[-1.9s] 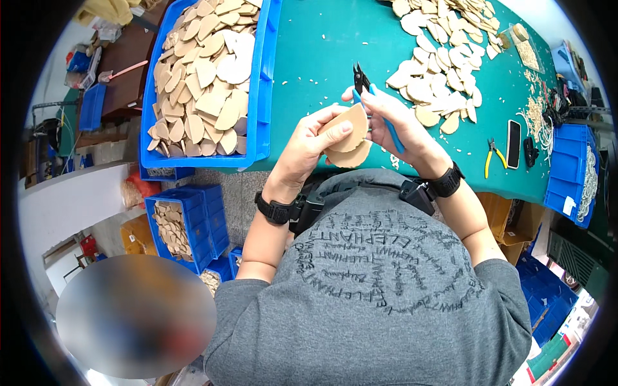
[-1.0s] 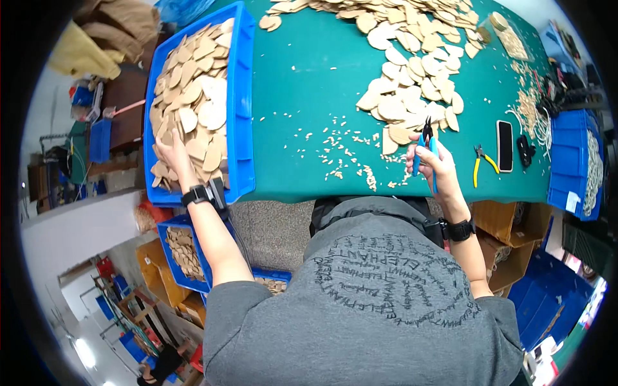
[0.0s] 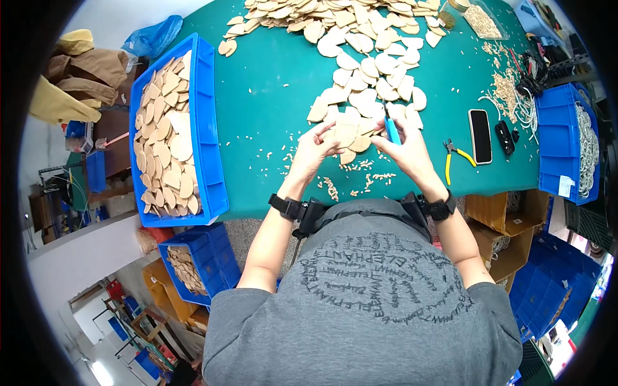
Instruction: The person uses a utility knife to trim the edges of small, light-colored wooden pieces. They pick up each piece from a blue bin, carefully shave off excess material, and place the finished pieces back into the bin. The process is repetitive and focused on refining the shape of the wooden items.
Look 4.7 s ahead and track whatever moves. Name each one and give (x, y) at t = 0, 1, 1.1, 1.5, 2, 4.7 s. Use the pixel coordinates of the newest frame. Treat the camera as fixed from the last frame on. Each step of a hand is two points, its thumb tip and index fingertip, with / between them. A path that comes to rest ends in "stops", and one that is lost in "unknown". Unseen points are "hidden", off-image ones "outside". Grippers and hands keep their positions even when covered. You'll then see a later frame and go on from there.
blue-handled cutting pliers: (391, 128) (381, 121) (377, 124) (357, 181) (389, 151) (386, 144)
pair of half-round wooden pieces: (342, 131) (352, 140) (350, 142) (338, 148) (337, 153) (314, 156)
left hand: (341, 137)/(338, 122) (342, 140)/(344, 136) (340, 139)/(343, 134) (337, 145)/(341, 132) (342, 158)/(331, 128) (309, 158)/(304, 132)
right hand: (374, 138)/(379, 124) (358, 139)/(365, 114) (354, 145)/(360, 119) (362, 168)/(344, 162) (381, 161)/(371, 142) (379, 154)/(372, 143)

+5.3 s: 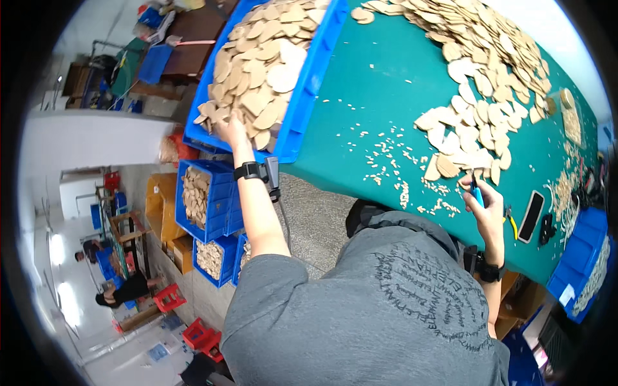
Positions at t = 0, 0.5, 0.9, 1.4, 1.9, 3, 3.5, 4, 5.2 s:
blue-handled cutting pliers: (476, 192) (485, 208) (481, 191) (504, 171) (510, 177) (511, 172) (488, 175) (487, 181) (483, 181)
half-round wooden piece: (428, 120) (424, 119) (432, 138) (446, 164) (462, 151) (465, 151) (462, 163) (470, 145) (466, 144)
half-round wooden piece: hidden hidden hidden (483, 153) (485, 152) (480, 163) (464, 168) (460, 158) (462, 156)
left hand: (234, 110)/(222, 111) (438, 136)/(424, 105) (434, 150)/(429, 132) (452, 150)/(457, 148) (455, 141)/(467, 134) (467, 160)/(467, 137) (471, 175)/(469, 148) (465, 157)/(454, 136) (467, 160)/(457, 139)
right hand: (466, 195)/(465, 184) (475, 211)/(476, 200) (473, 194)/(473, 185) (483, 163)/(494, 158) (488, 165)/(498, 161) (491, 168)/(499, 158) (480, 176)/(486, 152) (476, 183)/(472, 171) (472, 178)/(470, 174)

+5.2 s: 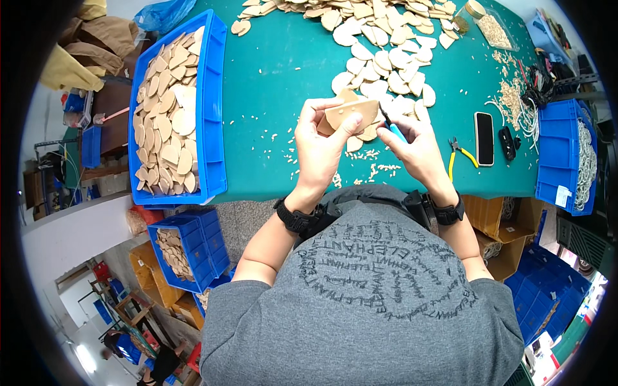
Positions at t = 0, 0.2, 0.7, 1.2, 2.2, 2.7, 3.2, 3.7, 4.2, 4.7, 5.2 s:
blue-handled cutting pliers: (394, 129) (394, 129) (399, 118) (399, 130) (398, 132) (380, 125) (322, 131) (318, 133) (411, 147) (460, 161) (430, 113)
half-round wooden piece: (343, 103) (343, 103) (365, 108) (370, 121) (369, 123) (345, 123) (293, 136) (142, 179) hidden hidden hidden
half-round wooden piece: (352, 116) (352, 117) (354, 128) (357, 135) (357, 136) (334, 139) (291, 152) (153, 176) hidden hidden hidden
pair of half-round wooden pieces: (343, 82) (343, 82) (343, 82) (343, 82) (343, 82) (343, 82) (343, 82) (343, 82) (343, 82) (348, 71) (369, 84)
left hand: (359, 117)/(341, 102) (357, 117)/(340, 102) (352, 121)/(353, 107) (359, 133)/(361, 119) (360, 136)/(362, 122) (327, 132)/(333, 119) (280, 148)/(287, 136) (151, 178)/(150, 175) (331, 96)/(325, 79) (359, 72)/(342, 57) (369, 96)/(369, 90)
right hand: (379, 132)/(378, 128) (379, 133)/(380, 129) (387, 127)/(381, 113) (388, 141)/(383, 123) (389, 141)/(385, 134) (364, 137)/(361, 127) (309, 131)/(308, 132) (311, 130)/(310, 131) (405, 140)/(401, 142) (455, 156)/(451, 155) (411, 116)/(417, 110)

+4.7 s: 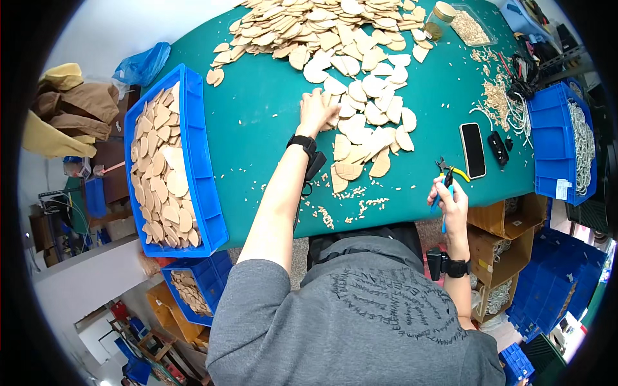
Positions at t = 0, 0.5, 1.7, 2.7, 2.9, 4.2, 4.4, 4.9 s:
blue-handled cutting pliers: (446, 188) (409, 146) (362, 177) (362, 174) (368, 173) (372, 174) (372, 168) (358, 185)
pair of half-round wooden pieces: (326, 106) (346, 123) (301, 166) (308, 172) (312, 173) (331, 189) (314, 184) (151, 204)
left hand: (337, 106)/(319, 92) (347, 135)/(347, 127) (291, 171)/(289, 153) (299, 177)/(295, 159) (299, 179)/(300, 159) (322, 195)/(328, 170) (299, 188)/(304, 165) (156, 207)/(160, 204)
right hand: (439, 184)/(436, 183) (389, 153)/(396, 145) (348, 183)/(348, 170) (347, 182)/(347, 173) (353, 183)/(350, 175) (363, 181)/(356, 170) (359, 178)/(354, 168) (350, 193)/(346, 187)

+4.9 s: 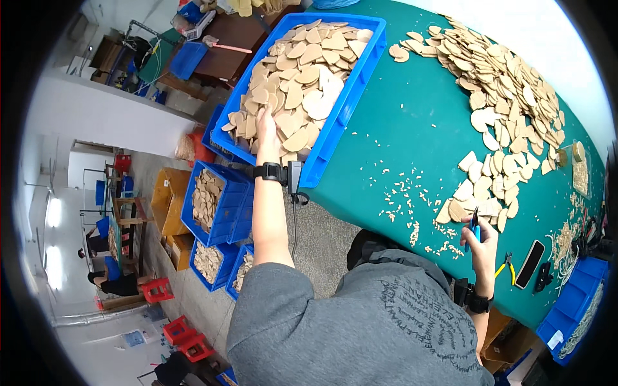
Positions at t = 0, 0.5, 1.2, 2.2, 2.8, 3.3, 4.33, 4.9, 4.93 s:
blue-handled cutting pliers: (474, 228) (491, 249) (500, 251) (494, 231) (490, 218) (489, 212) (489, 212) (493, 217) (494, 218)
half-round wooden piece: hidden (464, 189) (466, 188) (485, 214) (480, 200) (481, 192) (480, 192) (356, 55) (356, 55)
left hand: (269, 107)/(271, 108) (462, 177)/(460, 153) (466, 198)/(464, 179) (480, 213)/(484, 200) (476, 201)/(480, 188) (475, 195)/(479, 181) (474, 194)/(477, 182) (373, 52)/(368, 53) (375, 52)/(368, 54)
right hand: (465, 229)/(464, 222) (483, 248)/(484, 243) (493, 249)/(494, 244) (488, 229)/(486, 222) (482, 220)/(482, 214) (481, 213)/(480, 207) (483, 211)/(480, 206) (487, 215)/(485, 210) (487, 215)/(484, 210)

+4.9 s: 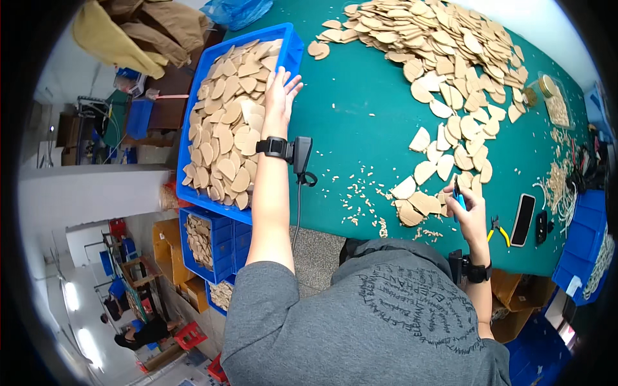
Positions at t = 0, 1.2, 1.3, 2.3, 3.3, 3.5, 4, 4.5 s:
blue-handled cutting pliers: (459, 198) (441, 197) (441, 196) (450, 208) (460, 203) (459, 205) (448, 203) (448, 208)
half-round wooden piece: (420, 140) (411, 181) (415, 182) (422, 195) (318, 104) hidden hidden hidden
half-round wooden piece: (404, 188) (404, 188) (404, 188) (404, 188) (404, 188) (404, 188) (401, 187) (418, 189)
left hand: (281, 68)/(280, 70) (409, 172)/(410, 166) (414, 173)/(411, 163) (434, 203)/(435, 182) (316, 98)/(311, 86) (307, 88)/(293, 83) (395, 183)/(391, 173) (428, 189)/(424, 175)
right hand: (448, 198)/(446, 192) (432, 198)/(431, 187) (432, 198)/(432, 187) (439, 214)/(440, 196) (448, 204)/(447, 197) (448, 206)/(447, 199) (445, 207)/(446, 195) (438, 209)/(440, 195)

